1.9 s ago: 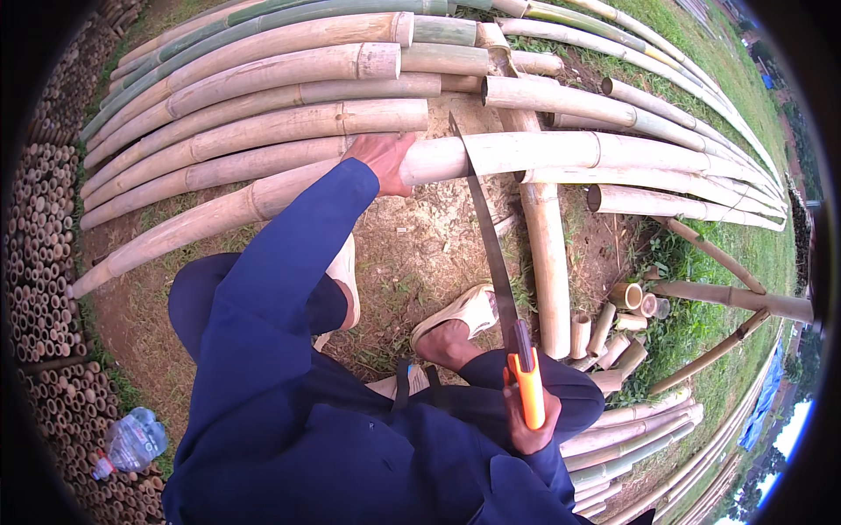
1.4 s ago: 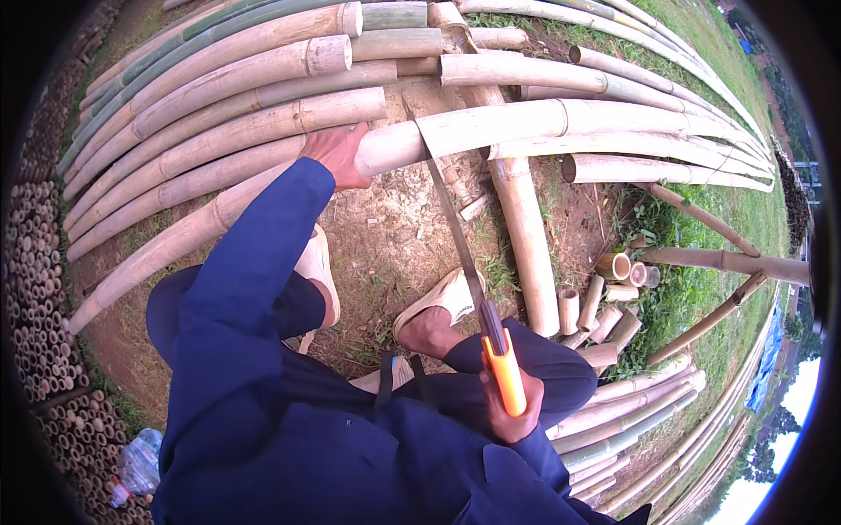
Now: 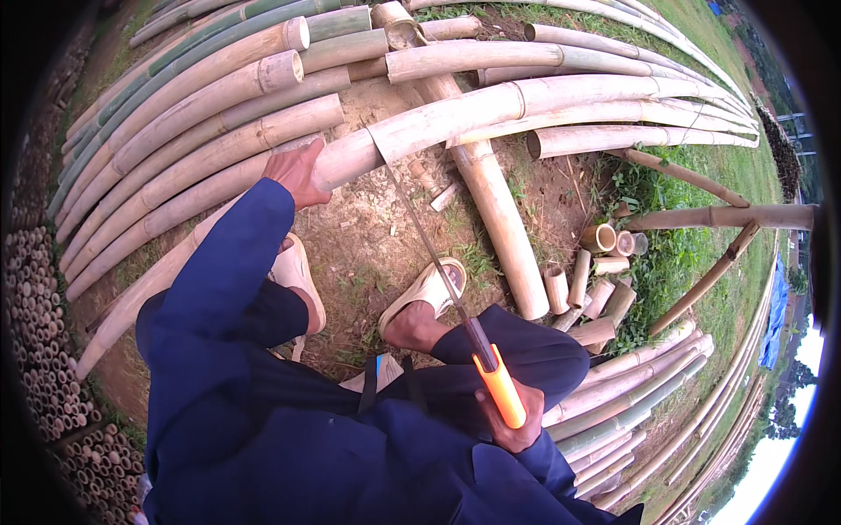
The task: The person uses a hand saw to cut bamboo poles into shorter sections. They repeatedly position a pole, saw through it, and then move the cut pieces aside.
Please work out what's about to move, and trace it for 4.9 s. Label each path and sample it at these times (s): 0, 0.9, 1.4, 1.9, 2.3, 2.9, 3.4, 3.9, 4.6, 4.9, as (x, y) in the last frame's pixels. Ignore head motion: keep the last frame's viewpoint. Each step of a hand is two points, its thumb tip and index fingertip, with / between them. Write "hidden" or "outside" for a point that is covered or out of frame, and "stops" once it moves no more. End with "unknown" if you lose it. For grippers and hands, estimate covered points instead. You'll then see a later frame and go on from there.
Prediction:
hand saw with orange handle: (470, 325) (468, 316) (448, 281) (440, 232) (442, 248) (433, 228) (453, 278) (473, 313) (436, 253) (427, 228)
long pale bamboo pole: (453, 115) (452, 128) (451, 125) (457, 123) (444, 126) (454, 125) (459, 125) (467, 125) (460, 119) (472, 120)
left hand: (327, 194)/(318, 158) (336, 198)/(326, 161) (329, 192)/(324, 154) (346, 192)/(336, 155) (336, 195)/(327, 161) stops
right hand: (480, 395)/(484, 380) (478, 376)/(477, 354) (466, 354)/(465, 332) (448, 298)/(453, 292) (451, 323)/(456, 319) (436, 296)/(443, 293) (466, 348)/(468, 339) (481, 376)/(483, 353) (448, 326)/(454, 329) (438, 301)/(448, 308)

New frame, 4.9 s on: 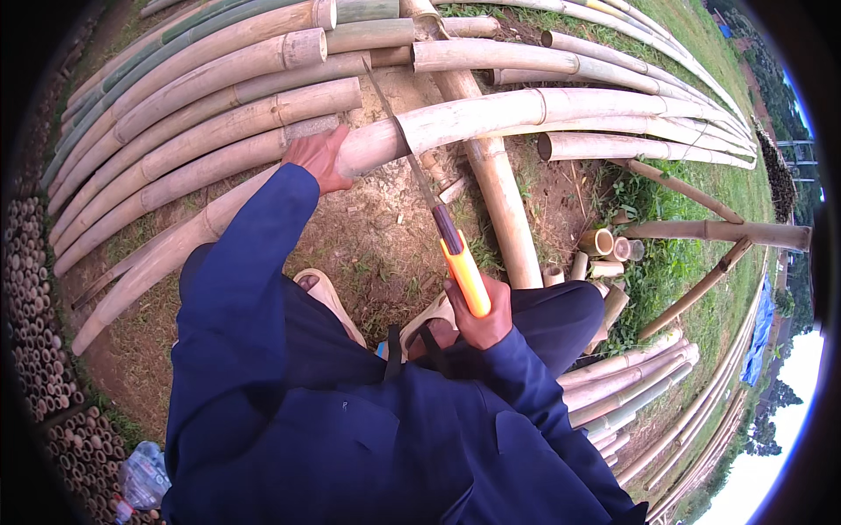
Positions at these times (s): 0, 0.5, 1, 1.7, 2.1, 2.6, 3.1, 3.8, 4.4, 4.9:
hand saw with orange handle: (438, 213) (434, 206) (443, 244) (442, 260) (458, 304) (446, 278) (429, 233) (455, 290) (600, 298) (559, 212)
long pale bamboo pole: (484, 112) (480, 112) (492, 109) (502, 109) (506, 110) (515, 109) (523, 112) (552, 103) stops
shorter pale bamboo section: hidden hidden hidden hidden hidden hidden hidden (248, 198) (243, 251) (264, 253)
left hand: (344, 178)/(338, 140) (340, 177)/(337, 142) (339, 180)/(332, 143) (337, 178)/(332, 141) (332, 180)/(328, 139) (333, 177)/(326, 141) (330, 176)/(324, 139) (336, 183)/(330, 147) (357, 220)/(351, 176) (195, 237)/(191, 217)
right hand: (447, 285)/(456, 292) (448, 279)/(456, 289) (453, 315)/(459, 315) (457, 328)/(458, 323) (472, 363)/(473, 351) (462, 345)/(463, 336) (450, 306)/(450, 301) (481, 353)/(482, 340) (594, 327)/(599, 326) (523, 308)/(526, 298)

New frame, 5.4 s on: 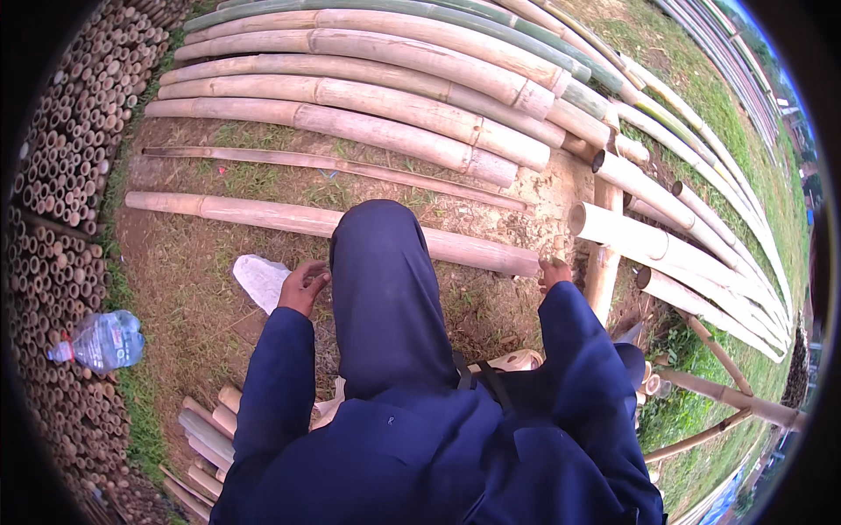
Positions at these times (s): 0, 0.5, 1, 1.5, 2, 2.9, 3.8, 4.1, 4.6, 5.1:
long pale bamboo pole: (673, 252) (673, 252) (673, 252) (673, 252) (673, 252) (673, 252) (673, 252) (673, 252) (690, 259) (693, 256)
shorter pale bamboo section: (322, 223) (300, 236) (343, 186) (396, 78) (447, 6) outside stops
left hand: (320, 271)/(321, 264) (314, 242)/(316, 256) (316, 175)/(328, 175) (347, 35)/(360, 45) (389, 84)/(369, 87) (421, 293)/(389, 222) (338, 242)/(336, 228) (496, 222)/(490, 181) (570, 228)/(579, 180) (571, 234)/(573, 191)
right hand: (538, 259)/(548, 257) (533, 270)/(540, 277) (584, 285)/(584, 295) (613, 284)/(613, 287) (634, 87)/(630, 81) (518, 303)/(520, 300) (571, 372)/(598, 345) (610, 356)/(625, 345) (625, 370)/(631, 363) (625, 359)/(632, 355)

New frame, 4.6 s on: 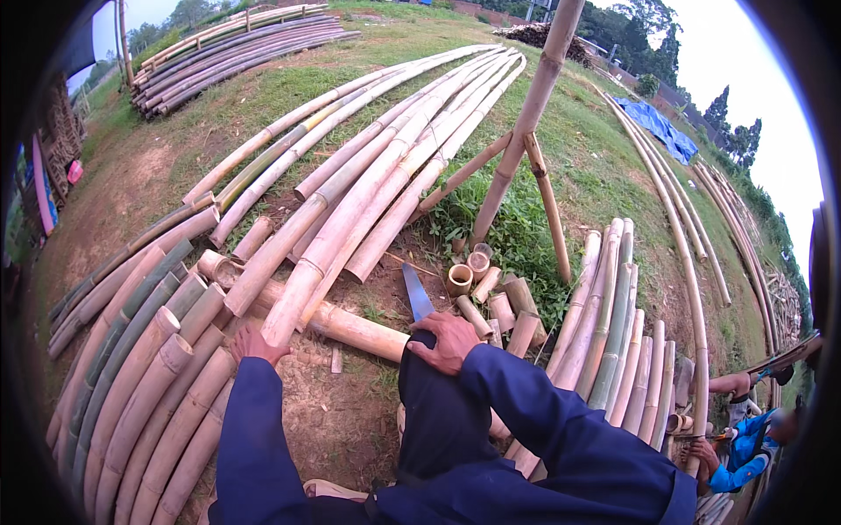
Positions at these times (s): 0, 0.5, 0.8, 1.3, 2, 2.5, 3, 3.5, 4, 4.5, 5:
long pale bamboo pole: (344, 220) (347, 211) (350, 216) (359, 202) (333, 248) (296, 287) (259, 365) (257, 373) (257, 373) (257, 373) (285, 309)
left hand: (287, 349)/(250, 324) (291, 351)/(258, 332) (290, 351)/(264, 335) (289, 350)/(262, 332) (250, 455)/(222, 434) outside/(184, 523) outside outside outside (230, 524)/(204, 520) (247, 372)/(236, 374)
right hand: (413, 346)/(416, 328) (400, 345)/(407, 328) (396, 348)/(402, 329) (401, 345)/(406, 328) (398, 353)/(402, 328) (382, 356)/(384, 330) (401, 341)/(399, 323) (374, 323)/(378, 313) (364, 312)/(373, 311) (378, 333)/(377, 316) (411, 392)/(397, 353)

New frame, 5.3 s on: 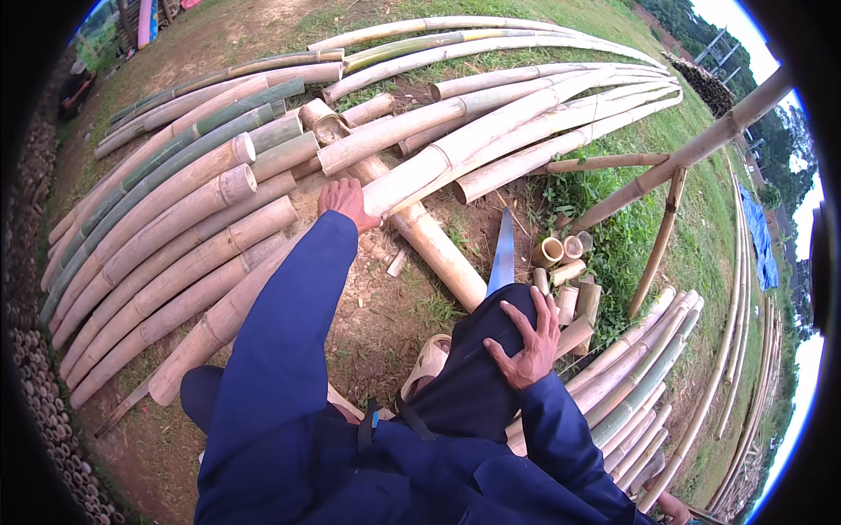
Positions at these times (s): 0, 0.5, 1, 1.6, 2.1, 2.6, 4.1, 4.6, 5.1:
long pale bamboo pole: (420, 171) (425, 168) (328, 239) (289, 250) (331, 187) (249, 251) stops
thin split bamboo strip: (127, 404) (127, 404) (127, 404) (127, 404) (127, 404) (205, 321) (216, 357) (203, 366) (185, 389)
left hand: (376, 221)/(353, 190) (373, 226)/(357, 195) (284, 307)/(266, 271) (205, 371)/(184, 337) (264, 270)/(239, 234) (312, 275)/(308, 256) (307, 329)/(298, 313) (301, 345)/(284, 335) (289, 373)/(274, 364)
right hand: (489, 343)/(505, 304) (481, 341)/(495, 304) (470, 332)/(478, 291) (471, 325)/(480, 281) (465, 329)/(475, 284) (486, 329)/(499, 287) (473, 310)/(489, 271) (453, 304)/(462, 267) (405, 310)/(401, 265)

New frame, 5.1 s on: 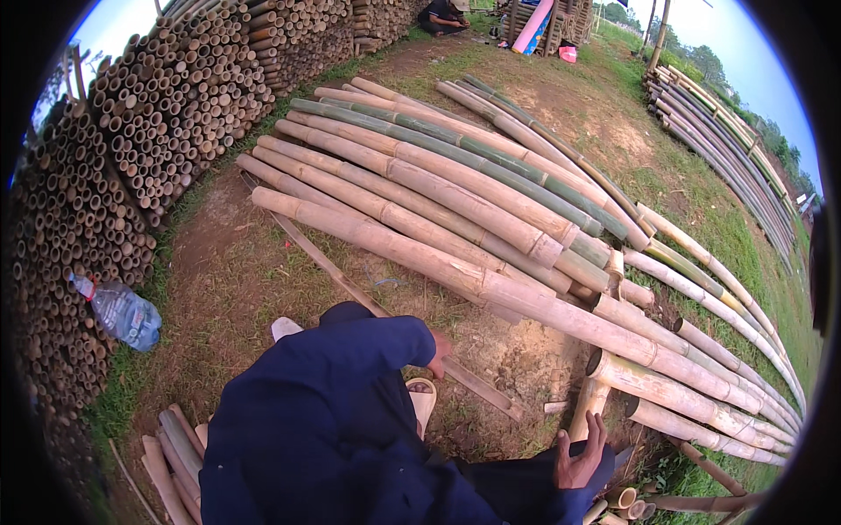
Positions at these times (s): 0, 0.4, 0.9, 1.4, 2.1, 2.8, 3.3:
thin split bamboo strip: (348, 285) (329, 278) (323, 288) (321, 288) (318, 299) (340, 295) (393, 265)
left hand: (436, 379)/(430, 362) (419, 375)/(416, 361) (449, 356)/(462, 312) (388, 348)/(359, 302) (410, 345)/(388, 296) (424, 323)/(414, 281) (464, 302)/(462, 278)
right hand: (561, 437)/(590, 413) (435, 398)/(444, 354) (526, 391)/(518, 367) (544, 355)/(546, 344) (543, 362)/(550, 356) (592, 372)/(598, 368) (678, 421)/(692, 416)

